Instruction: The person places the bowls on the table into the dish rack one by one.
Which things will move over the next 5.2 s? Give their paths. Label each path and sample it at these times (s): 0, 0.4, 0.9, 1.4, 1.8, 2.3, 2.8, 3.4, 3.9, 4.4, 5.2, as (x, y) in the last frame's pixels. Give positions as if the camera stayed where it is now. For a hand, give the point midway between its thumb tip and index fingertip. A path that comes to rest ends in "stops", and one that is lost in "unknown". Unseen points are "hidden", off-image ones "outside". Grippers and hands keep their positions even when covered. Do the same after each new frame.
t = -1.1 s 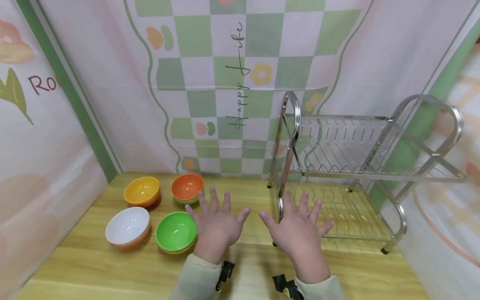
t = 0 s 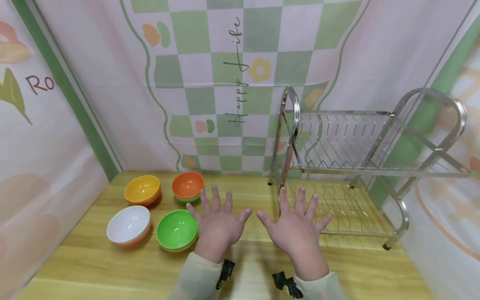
left hand: (249, 199) (249, 200) (247, 199) (224, 190) (190, 190) (170, 211) (172, 217) (178, 220) (175, 221) stops

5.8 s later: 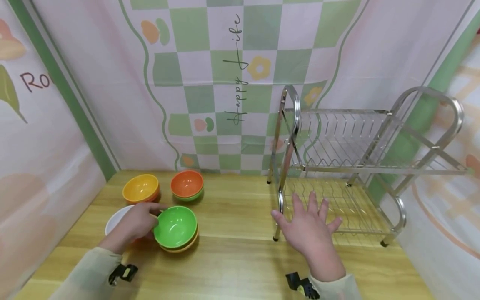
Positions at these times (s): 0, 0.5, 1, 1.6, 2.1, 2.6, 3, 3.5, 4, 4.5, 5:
green plastic bowl: (175, 227) (179, 221) (189, 218) (198, 218) (208, 220) (219, 222) (228, 223) (234, 224) (238, 225) (240, 223) (242, 223)
left hand: (170, 217) (175, 212) (184, 210) (194, 208) (203, 210) (214, 211) (222, 211) (228, 212) (230, 214) (233, 213) (235, 212)

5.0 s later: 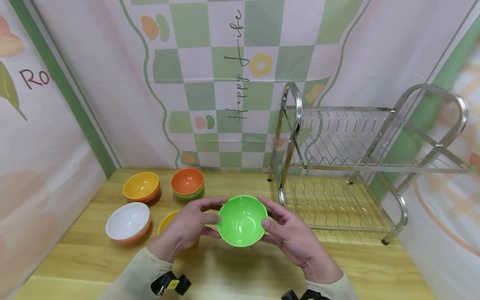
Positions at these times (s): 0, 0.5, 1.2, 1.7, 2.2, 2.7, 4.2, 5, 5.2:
green plastic bowl: (243, 221) (248, 219) (275, 211) (306, 206) (318, 204) (321, 203) (309, 184) (301, 181) (299, 180)
left hand: (236, 210) (240, 209) (246, 189) (276, 193) (291, 190) (293, 191) (288, 190) stops
right hand: (269, 210) (275, 208) (302, 202) (337, 200) (349, 197) (352, 196) (330, 175) (310, 166) (307, 166)

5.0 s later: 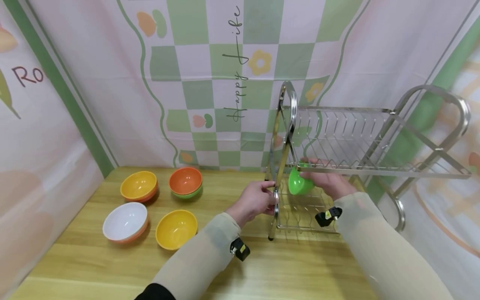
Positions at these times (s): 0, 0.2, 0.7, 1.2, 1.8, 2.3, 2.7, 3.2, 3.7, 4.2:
green plastic bowl: (300, 181) (298, 180) (289, 178) (289, 179) (288, 179) (288, 179) (288, 179) (288, 180) (292, 176) (292, 176)
right hand: (309, 166) (306, 166) (298, 167) (297, 167) (295, 168) (294, 169) (295, 169) (303, 159) (325, 166) (326, 170)

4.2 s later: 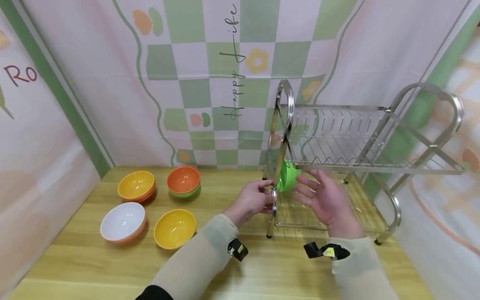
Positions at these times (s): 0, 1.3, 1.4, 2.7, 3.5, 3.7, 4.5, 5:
yellow plastic bowl: (175, 229) (175, 229) (175, 229) (175, 229) (187, 228) (188, 227) (192, 229) (194, 228)
left hand: (285, 190) (231, 187) (223, 187) (183, 208) (187, 215) (186, 215) (187, 220) (188, 221)
right hand: (323, 168) (282, 187) stops

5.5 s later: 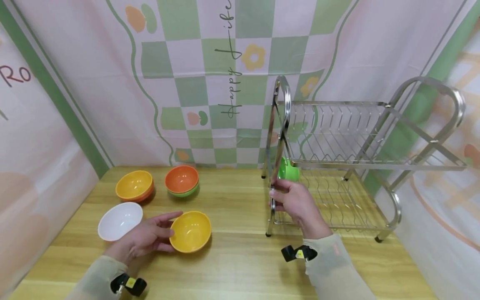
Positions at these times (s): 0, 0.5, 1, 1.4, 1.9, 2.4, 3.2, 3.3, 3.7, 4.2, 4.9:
yellow plastic bowl: (191, 232) (197, 233) (206, 233) (216, 234) (222, 233) (228, 232) (232, 218) (232, 217) (234, 216) (235, 216) (242, 216)
left hand: (189, 222) (195, 222) (203, 222) (212, 222) (219, 222) (224, 220) (226, 207) (227, 207) (229, 205) (229, 205) (235, 205)
right hand: (281, 186) (281, 186) (281, 186) (281, 186) (281, 186) (289, 183) (271, 199) (268, 200) (264, 201) (263, 202) (269, 203)

